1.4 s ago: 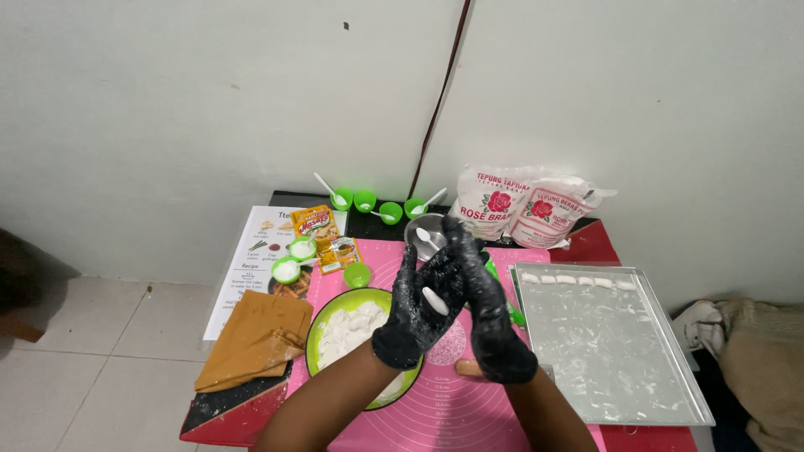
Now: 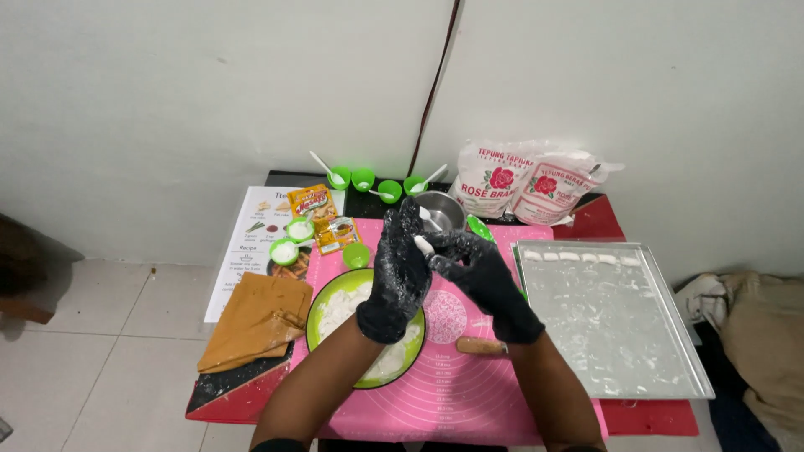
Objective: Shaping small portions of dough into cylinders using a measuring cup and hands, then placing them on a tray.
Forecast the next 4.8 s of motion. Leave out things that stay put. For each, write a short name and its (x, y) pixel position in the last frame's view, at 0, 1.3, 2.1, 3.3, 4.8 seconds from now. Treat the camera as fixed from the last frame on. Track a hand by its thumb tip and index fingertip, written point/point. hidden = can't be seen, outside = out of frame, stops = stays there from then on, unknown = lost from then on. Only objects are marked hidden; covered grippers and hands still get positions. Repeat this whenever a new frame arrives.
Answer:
small white dough piece: (425, 246) (470, 313) stops
metal scraper with wooden handle: (500, 348) (500, 348) (503, 299) (496, 300) (480, 291)
left hand: (391, 210)/(411, 201) (407, 245)/(448, 221) (408, 245)/(449, 228) stops
right hand: (419, 257)/(422, 234) (479, 318)/(472, 293) (492, 318)/(501, 299) (483, 306)/(491, 292) (470, 297)/(477, 284)

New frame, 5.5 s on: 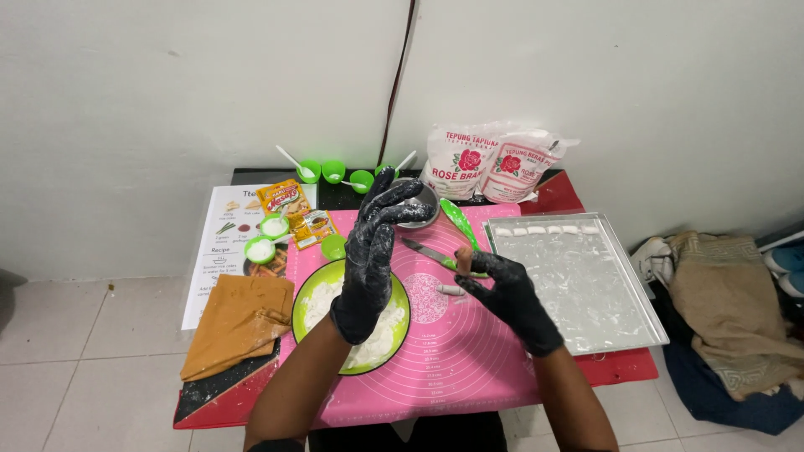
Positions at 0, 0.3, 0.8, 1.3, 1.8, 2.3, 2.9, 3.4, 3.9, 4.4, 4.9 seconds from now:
small white dough piece: (451, 290) (451, 290) (449, 290) (448, 292) hidden hidden (447, 294) (457, 287) (478, 276) (532, 246) hidden
metal scraper with wooden handle: (464, 271) (477, 310) (480, 317) stops
right hand: (451, 282)/(457, 266) (476, 323)/(473, 307) (446, 305)/(440, 279) (444, 305)/(440, 288) (445, 304)/(443, 289) (440, 311)/(442, 293) (446, 307)/(444, 295) (453, 296)/(451, 285) (477, 279)/(474, 263) (514, 247)/(514, 235) (463, 295)/(456, 284)

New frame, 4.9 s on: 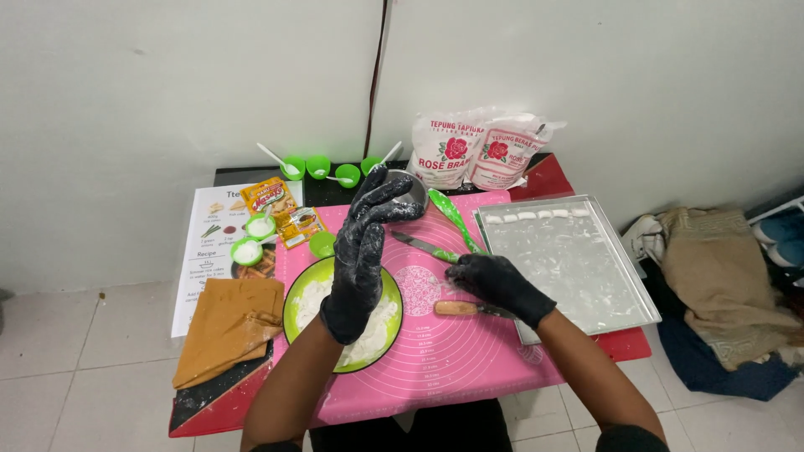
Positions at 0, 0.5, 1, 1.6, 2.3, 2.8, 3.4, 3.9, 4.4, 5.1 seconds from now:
small white dough piece: hidden hidden hidden hidden (410, 238) (381, 222) (386, 220) hidden hidden hidden
left hand: (374, 225)/(416, 205) (374, 225)/(418, 206) (376, 226)/(421, 208) (370, 226)/(413, 207) (386, 204)/(409, 188) (374, 188)/(393, 181) (381, 192)/(387, 168) (355, 191)/(393, 180) (376, 197)/(403, 187) (430, 235)/(434, 213)
right hand: (456, 284)/(449, 274) (441, 303)/(435, 285) (452, 299)/(441, 291) (431, 311)/(424, 293) (403, 248)/(409, 228) (390, 236)/(386, 216) (408, 237)/(405, 222) (411, 255)/(408, 246) (403, 243)/(407, 230) (414, 215)/(423, 189)

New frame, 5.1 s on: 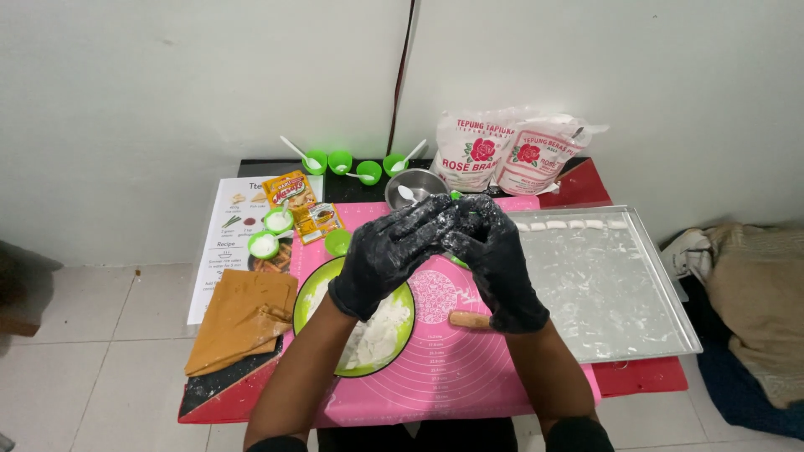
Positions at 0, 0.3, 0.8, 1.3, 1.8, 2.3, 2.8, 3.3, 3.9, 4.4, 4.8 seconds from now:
small white dough piece: hidden hidden (417, 223) (380, 202) hidden hidden hidden (391, 221) (395, 224) (398, 228) (415, 237)
left hand: (446, 246)/(451, 224) (431, 235)/(439, 216) (420, 224)/(420, 207) (397, 201)/(401, 178) (388, 215)/(404, 245) (391, 199)/(412, 199) (355, 202)/(375, 246) (387, 196)/(403, 193) (375, 194)/(397, 183) (392, 194)/(418, 181) (399, 200)/(422, 188)
right hand: (430, 225)/(442, 197) (447, 215)/(451, 197) (459, 211)/(457, 192) (452, 231)/(444, 210) (451, 239)/(443, 216) (439, 246)/(433, 226) (439, 238)/(425, 226) (430, 244)/(416, 229) (443, 243)/(431, 228) (411, 246)/(406, 231) (405, 250)/(410, 227)

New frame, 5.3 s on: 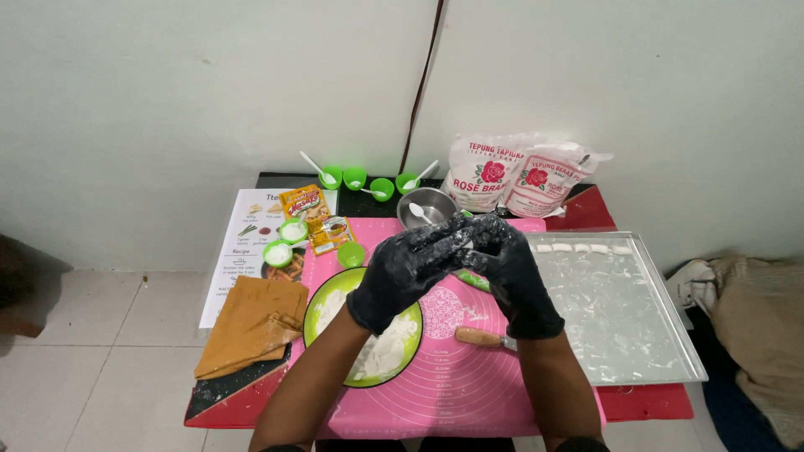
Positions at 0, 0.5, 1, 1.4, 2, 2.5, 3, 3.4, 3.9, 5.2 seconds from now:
small white dough piece: (445, 250) (465, 247) (465, 238) (457, 243) (447, 250) hidden hidden hidden (456, 244) (466, 233)
left hand: (465, 264)/(470, 242) (456, 260)/(455, 248) (454, 260)/(461, 237) (442, 269)/(452, 261) (437, 265)/(442, 253) (446, 269)/(454, 257) (445, 261)/(447, 245) (442, 264)/(450, 254) (451, 261)/(453, 240) (458, 257)/(456, 234)
right hand: (447, 247)/(457, 224) (449, 245)/(452, 230) (461, 238)/(457, 228) stops

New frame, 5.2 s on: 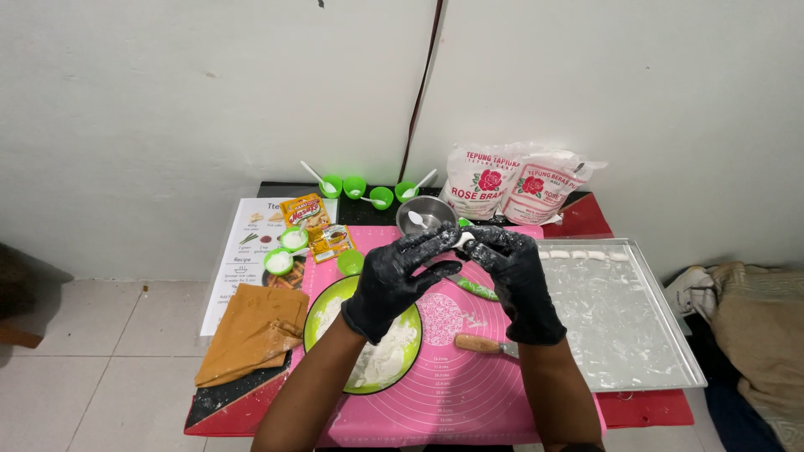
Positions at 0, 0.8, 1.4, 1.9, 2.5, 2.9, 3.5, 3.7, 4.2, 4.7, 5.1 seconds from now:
small white dough piece: (464, 240) (440, 246) (419, 240) (402, 235) hidden hidden (410, 254) (423, 251) (454, 245) (463, 242) (464, 239)
left hand: (456, 263)/(454, 241) (451, 249)/(454, 220) (378, 212)/(393, 235) (400, 221)/(414, 208) (393, 217)/(410, 204) (406, 229)/(403, 189) (407, 221)/(434, 199) (398, 223)/(429, 204) (458, 269)/(449, 221) (460, 273)/(449, 227) (455, 256)/(449, 241)
right hand: (460, 241)/(462, 225) (450, 244)/(454, 230) (463, 246)/(465, 227) (462, 249)/(463, 228) (459, 251)/(460, 227) (457, 256)/(457, 229) (419, 271)/(417, 253) (415, 272)/(412, 258) (449, 245)/(455, 219) (464, 236)/(465, 215) (463, 233)/(471, 217)

